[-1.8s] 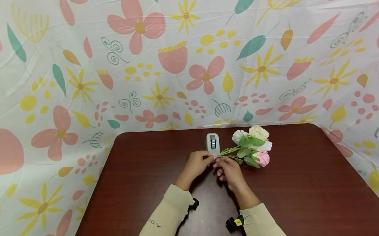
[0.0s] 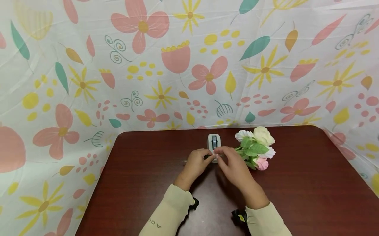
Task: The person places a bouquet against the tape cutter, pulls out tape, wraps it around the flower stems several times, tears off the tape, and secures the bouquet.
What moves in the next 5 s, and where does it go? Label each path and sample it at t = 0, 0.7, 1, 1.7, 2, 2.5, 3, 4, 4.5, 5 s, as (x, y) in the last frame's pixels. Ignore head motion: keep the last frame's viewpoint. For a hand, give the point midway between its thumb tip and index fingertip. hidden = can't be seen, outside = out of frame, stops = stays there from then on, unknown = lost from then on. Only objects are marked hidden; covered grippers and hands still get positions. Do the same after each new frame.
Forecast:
bouquet of pink and white flowers: (249, 150) (251, 152) (252, 152) (253, 153) (253, 153) (252, 154) stops

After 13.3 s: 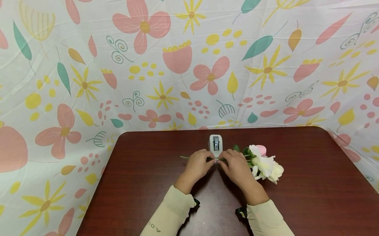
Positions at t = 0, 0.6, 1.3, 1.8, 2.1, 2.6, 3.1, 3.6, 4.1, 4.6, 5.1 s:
left hand: (222, 161) (221, 161) (223, 160) (223, 161) (223, 160) (223, 161) (223, 162) (223, 166) (223, 168) stops

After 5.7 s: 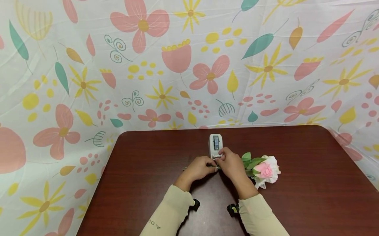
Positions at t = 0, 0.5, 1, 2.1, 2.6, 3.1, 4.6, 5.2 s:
bouquet of pink and white flowers: (254, 168) (254, 168) (254, 168) (255, 169) (256, 166) (253, 161) (241, 118) (239, 115)
left hand: (223, 169) (223, 169) (223, 169) (223, 170) (223, 167) (220, 163) (219, 149) (221, 153)
right hand: (224, 157) (224, 156) (224, 156) (225, 154) (225, 151) (226, 149) (223, 146) (225, 145)

